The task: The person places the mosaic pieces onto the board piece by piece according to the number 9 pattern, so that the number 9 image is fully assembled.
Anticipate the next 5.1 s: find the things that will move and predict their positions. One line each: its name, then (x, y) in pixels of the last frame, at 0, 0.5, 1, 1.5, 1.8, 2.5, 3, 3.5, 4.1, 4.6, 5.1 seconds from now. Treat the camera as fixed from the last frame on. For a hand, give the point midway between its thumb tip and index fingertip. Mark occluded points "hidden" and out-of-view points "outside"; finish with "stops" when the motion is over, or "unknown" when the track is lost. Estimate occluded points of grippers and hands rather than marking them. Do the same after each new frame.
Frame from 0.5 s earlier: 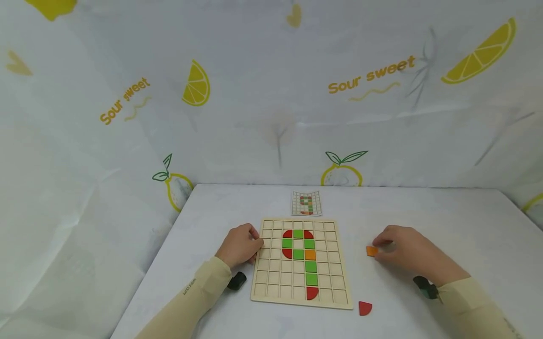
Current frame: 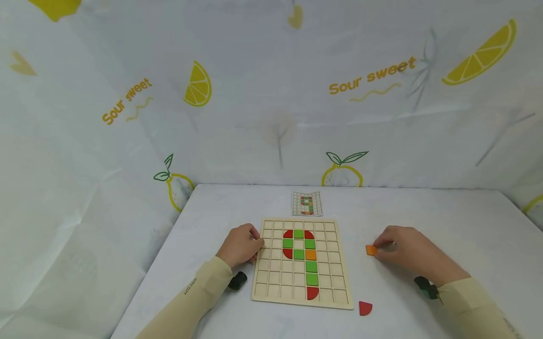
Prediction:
orange square tile: (371, 250) (369, 250) (359, 252) (341, 257) (327, 260) (304, 285) (299, 291) stops
right hand: (384, 254) (382, 253) (370, 257) (351, 263) (337, 270) (314, 292) (311, 295) (311, 297) (316, 293) (358, 301) (370, 318)

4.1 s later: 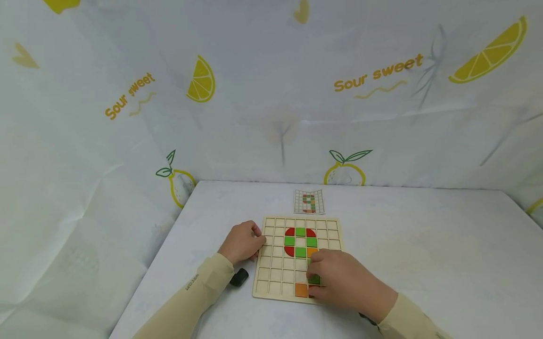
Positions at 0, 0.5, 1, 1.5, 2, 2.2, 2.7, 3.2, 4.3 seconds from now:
red quarter-circle tile: (366, 307) (366, 307) (369, 308) (370, 308) (369, 302) (364, 298) (340, 286) (310, 279) hidden
right hand: (317, 291) (360, 300) (372, 317) (383, 315) (382, 312) (376, 307) (350, 296) (321, 287) unknown

